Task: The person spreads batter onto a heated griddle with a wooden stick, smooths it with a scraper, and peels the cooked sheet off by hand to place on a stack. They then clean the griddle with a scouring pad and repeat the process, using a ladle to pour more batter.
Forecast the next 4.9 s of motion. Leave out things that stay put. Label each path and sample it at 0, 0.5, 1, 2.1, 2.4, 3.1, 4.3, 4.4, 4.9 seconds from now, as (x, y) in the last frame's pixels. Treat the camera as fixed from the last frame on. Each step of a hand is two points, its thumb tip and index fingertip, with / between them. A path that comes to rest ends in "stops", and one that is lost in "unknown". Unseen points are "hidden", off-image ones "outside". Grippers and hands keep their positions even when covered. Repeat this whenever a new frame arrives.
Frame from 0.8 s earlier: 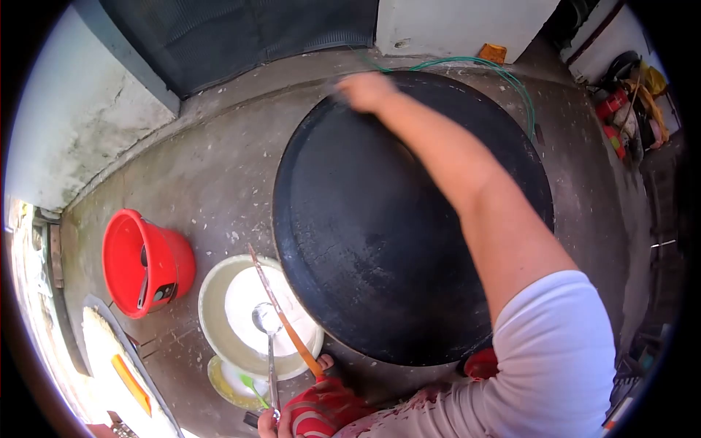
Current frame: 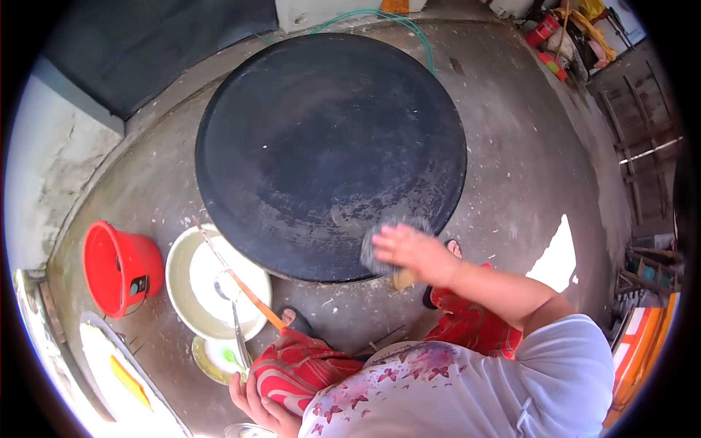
grey scouring pad: (389, 244) (261, 138) (347, 308) hidden hidden hidden hidden hidden hidden
long wooden stick: (243, 285) (243, 285) (243, 285) (243, 285) (243, 285) (244, 280) (225, 354) (225, 357) (212, 349)
left hand: (268, 398)/(252, 375) (267, 415)/(248, 397) (260, 435)/(243, 422) (261, 393)/(259, 407) (260, 386)/(259, 400) (282, 392)/(273, 398) (245, 378)/(252, 376) stops
right hand: (406, 257)/(384, 251) (271, 148)/(251, 143) (351, 304)/(340, 299) (359, 319)/(358, 306) (341, 311)/(342, 300) (275, 315)/(279, 317) (233, 356)/(225, 346) (234, 352)/(224, 349) (228, 347)/(219, 345)

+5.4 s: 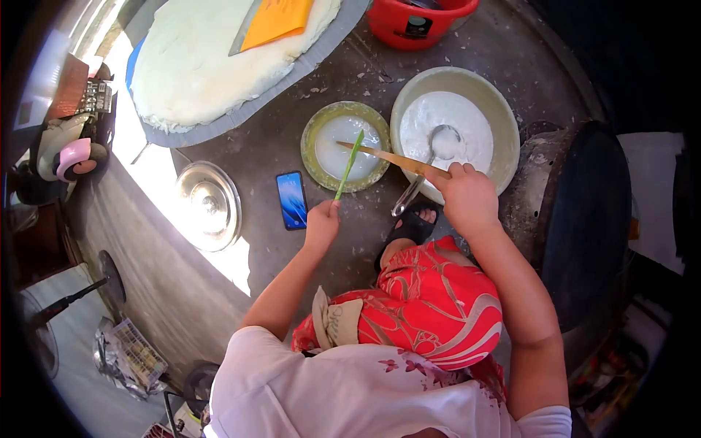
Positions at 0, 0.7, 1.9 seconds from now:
long wooden stick: (396, 160) (487, 240) (512, 262)
metal ladle: (427, 166) (440, 169) (454, 146)
left hand: (336, 202)/(337, 209) (434, 170)/(443, 189) (434, 170)/(423, 171)
right hand: (450, 188)/(435, 170) (503, 321)/(506, 304) (505, 346)/(516, 330)

